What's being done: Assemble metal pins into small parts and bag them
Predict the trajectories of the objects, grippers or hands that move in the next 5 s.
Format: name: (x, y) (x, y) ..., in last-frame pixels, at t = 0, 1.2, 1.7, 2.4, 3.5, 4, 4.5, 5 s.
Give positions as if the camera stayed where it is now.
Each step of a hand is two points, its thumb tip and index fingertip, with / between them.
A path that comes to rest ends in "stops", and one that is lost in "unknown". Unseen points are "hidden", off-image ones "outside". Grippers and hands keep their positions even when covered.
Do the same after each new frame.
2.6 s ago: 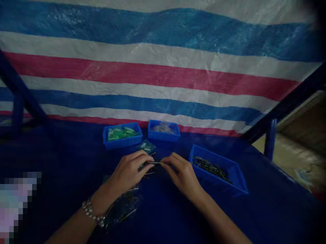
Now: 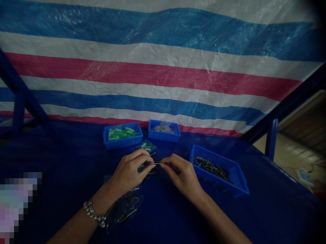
thin metal pin: (157, 163) (157, 163) (157, 163) (158, 164) (209, 138) (197, 157) hidden hidden
left hand: (153, 165)/(154, 164) (152, 165)/(154, 164) (153, 166)/(154, 163) (153, 165)/(154, 166) (152, 163)/(153, 155) (148, 162)/(151, 163) (147, 174)/(147, 175) (150, 165)/(150, 167)
right hand: (164, 165)/(160, 166) (164, 165)/(160, 165) (164, 165)/(160, 166) (164, 166)/(161, 165) (215, 142)/(214, 142) (201, 162)/(193, 164) (202, 160)/(191, 161) (174, 159)/(168, 155)

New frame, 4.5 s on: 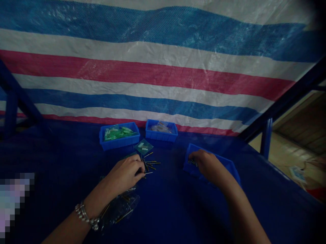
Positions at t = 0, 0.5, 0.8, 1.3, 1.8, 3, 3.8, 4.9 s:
left hand: (144, 174)/(144, 175) (147, 165)/(147, 167) (149, 164)/(150, 164) (150, 165)/(153, 164) (151, 165)/(153, 164) (150, 164)/(152, 163) (151, 166)/(153, 163) (150, 166)/(153, 166)
right hand: (198, 159)/(188, 161) (171, 159)/(165, 155) (158, 167)/(154, 164) (160, 165)/(157, 165) (160, 166)/(157, 165) (162, 164)/(158, 160) (162, 164)/(158, 163) (162, 165)/(159, 165)

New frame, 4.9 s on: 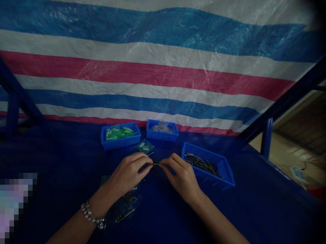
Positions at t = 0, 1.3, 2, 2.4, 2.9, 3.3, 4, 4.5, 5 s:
clear bag of green parts: hidden hidden (130, 161) (149, 156) (153, 162) (152, 162) (154, 160) (156, 158) (155, 157)
left hand: (151, 166)/(154, 165) (137, 158)/(141, 159) (134, 160)/(128, 161) (152, 157)/(149, 153) (153, 159)/(155, 159) (152, 160)/(155, 161) (153, 158)/(155, 160) (149, 153)/(148, 165) (144, 148)/(147, 172)
right hand: (163, 165)/(160, 165) (203, 152)/(203, 150) (172, 157)/(169, 158) (151, 170)/(151, 171) (152, 170)/(156, 175) (153, 172)/(157, 176) (153, 169)/(156, 174) (156, 167)/(153, 169) (155, 166)/(156, 171)

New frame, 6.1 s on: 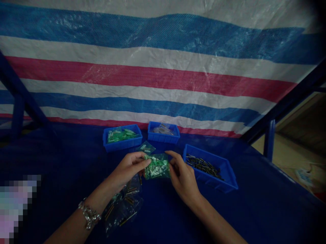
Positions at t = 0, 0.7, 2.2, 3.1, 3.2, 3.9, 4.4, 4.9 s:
clear bag of green parts: (156, 167) (150, 155) (120, 133) stops
left hand: (154, 161)/(150, 165) (145, 152)/(143, 155) (132, 147)/(135, 138) (151, 163)/(151, 165) stops
right hand: (170, 167)/(165, 153) (168, 165)/(165, 154) (160, 169)/(158, 169) (162, 167)/(158, 164) (162, 168)/(159, 165) stops

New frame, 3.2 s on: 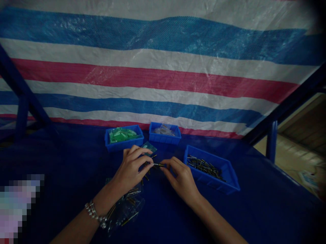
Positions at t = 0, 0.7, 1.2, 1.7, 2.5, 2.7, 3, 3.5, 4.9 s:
thin metal pin: (158, 165) (159, 165) (158, 165) (158, 165) (162, 162) (181, 154) (190, 157) hidden hidden
left hand: (152, 163)/(153, 165) (152, 164)/(152, 166) (152, 164)/(153, 165) (152, 164)/(153, 165) (151, 165)/(153, 162) (147, 161)/(151, 159) (147, 161)/(151, 160) (143, 166)/(148, 167) (153, 170)/(154, 168)
right hand: (164, 168)/(160, 166) (163, 169)/(160, 166) (164, 167)/(160, 167) (164, 167)/(160, 168) (170, 164)/(165, 163) (187, 153)/(188, 158) (195, 154)/(198, 160) (187, 155)/(188, 163) (162, 170)/(159, 172)

